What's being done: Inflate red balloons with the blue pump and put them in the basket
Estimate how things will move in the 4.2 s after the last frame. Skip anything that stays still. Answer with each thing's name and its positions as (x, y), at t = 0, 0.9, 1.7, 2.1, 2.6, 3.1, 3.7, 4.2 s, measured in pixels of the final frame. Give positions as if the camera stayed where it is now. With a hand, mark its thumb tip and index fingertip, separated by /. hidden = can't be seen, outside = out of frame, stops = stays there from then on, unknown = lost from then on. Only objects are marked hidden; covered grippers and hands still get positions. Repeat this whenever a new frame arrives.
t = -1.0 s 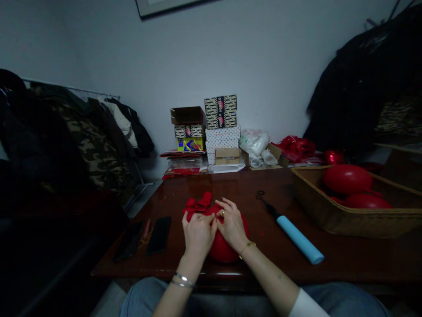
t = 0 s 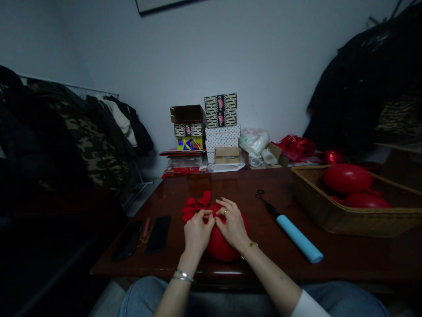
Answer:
inflated red balloon: (223, 238) (223, 237) (224, 238) (223, 235) (225, 219) (256, 190) (312, 172) (349, 167)
left hand: (209, 216)/(211, 214) (215, 214)/(218, 209) (210, 213)/(213, 211) (208, 212)/(211, 212) (213, 205)/(216, 206) (250, 192)/(251, 198) (300, 182)/(305, 188) (338, 178)/(343, 184)
right hand: (218, 217)/(217, 219) (217, 215)/(215, 215) (218, 217)/(218, 211) (226, 208)/(223, 210) (226, 240)/(234, 196) (255, 209)/(267, 179) (307, 197)/(327, 166) (343, 192)/(371, 162)

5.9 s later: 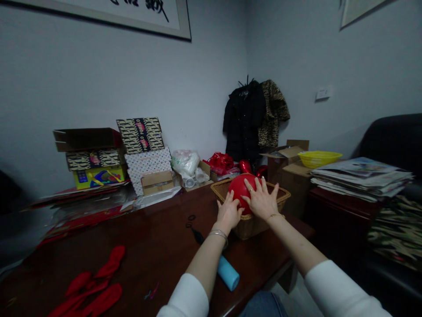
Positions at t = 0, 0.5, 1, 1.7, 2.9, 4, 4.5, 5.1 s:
small limp red balloon: (70, 305) (70, 305) (70, 305) (70, 305) (70, 305) (70, 305) (63, 314) (65, 313)
left hand: (242, 210)/(241, 210) (244, 209)/(242, 208) (236, 205)/(240, 201) (230, 207)/(228, 195) (163, 253)/(158, 234) (84, 316)/(88, 307) outside/(81, 316) (75, 314)/(82, 308)
right hand: (243, 195)/(246, 180) (242, 196)/(245, 181) (244, 195)/(252, 179) (240, 195)/(246, 179) (189, 240)/(194, 218) (176, 272)/(182, 249) (188, 267)/(193, 246) (202, 265)/(208, 254)

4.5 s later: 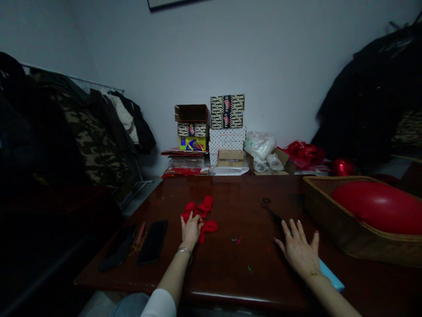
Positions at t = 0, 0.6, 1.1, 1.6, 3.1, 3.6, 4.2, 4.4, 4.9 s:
blue hand pump: (320, 265) (305, 250) (273, 239) (267, 241) (269, 245) (269, 243) (261, 245) (251, 244) (254, 249)
small limp red balloon: (186, 216) (187, 216) (187, 217) (197, 218) (206, 219) (204, 214) (208, 216) (201, 212) (207, 209)
left hand: (201, 223)/(202, 223) (200, 220)/(203, 219) (206, 218)/(208, 216) (214, 220)/(217, 219) (229, 232)/(234, 226) (228, 223)/(228, 210) (220, 211)/(226, 212) (212, 209)/(217, 211) (219, 208)/(224, 213)
right hand: (279, 238)/(285, 223) (293, 244)/(300, 238) (265, 240)/(265, 225) (260, 245)/(257, 226) (262, 248)/(257, 228) (263, 243)/(261, 225) (253, 247)/(253, 227) (255, 253)/(255, 232) (256, 259)/(260, 242)

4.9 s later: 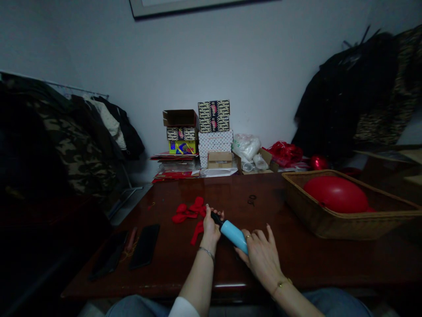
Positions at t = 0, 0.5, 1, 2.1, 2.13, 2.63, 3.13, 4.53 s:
small limp red balloon: (198, 209) (196, 210) (184, 204) (187, 206) (185, 204) (185, 201) hidden (195, 206)
left hand: (208, 206)/(212, 210) (207, 207)/(209, 210) (194, 201)/(196, 206) stops
right hand: (239, 246)/(243, 232) (237, 248)/(241, 231) (251, 252)/(253, 234) (246, 250)/(249, 233) (247, 251)/(250, 234) (246, 250)/(250, 234) (234, 241)/(240, 231) (236, 250)/(240, 236)

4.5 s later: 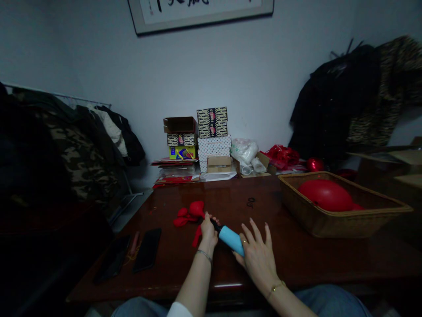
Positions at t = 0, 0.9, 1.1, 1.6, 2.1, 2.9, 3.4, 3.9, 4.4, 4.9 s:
blue hand pump: (235, 242) (239, 248) (237, 247) (231, 244) (241, 251) (234, 243) (243, 252) (233, 242) (238, 248) (243, 249)
small limp red balloon: (196, 209) (189, 208) (190, 214) (189, 215) (184, 209) (195, 216) (186, 207) (191, 206) (187, 209) (188, 209)
left hand: (207, 211)/(210, 217) (198, 210)/(204, 212) (201, 210)/(205, 214) (200, 212)/(203, 217) (195, 209)/(198, 214) (203, 211)/(206, 216) (194, 208)/(200, 212) (203, 209)/(207, 213) (197, 209)/(200, 214) (196, 209)/(202, 213)
right hand: (235, 248)/(239, 235) (239, 257)/(245, 244) (236, 254)/(242, 242) (230, 251)/(236, 237) (243, 260)/(248, 244) (235, 252)/(241, 238) (246, 263)/(250, 248) (234, 249)/(240, 239) (240, 258)/(244, 245) (246, 259)/(250, 244)

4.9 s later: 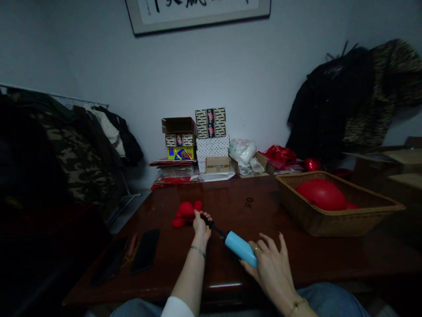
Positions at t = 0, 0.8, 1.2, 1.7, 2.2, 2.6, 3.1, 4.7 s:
blue hand pump: (242, 249) (234, 246) (246, 253) (231, 242) (233, 246) (243, 254) (234, 245) (230, 241)
right hand: (245, 258)/(249, 244) (237, 254)/(241, 240) (249, 264)/(251, 249) (232, 249)/(237, 238) (235, 254)/(239, 241) (248, 266)/(250, 250) (236, 252)/(239, 241) (233, 249)/(236, 237)

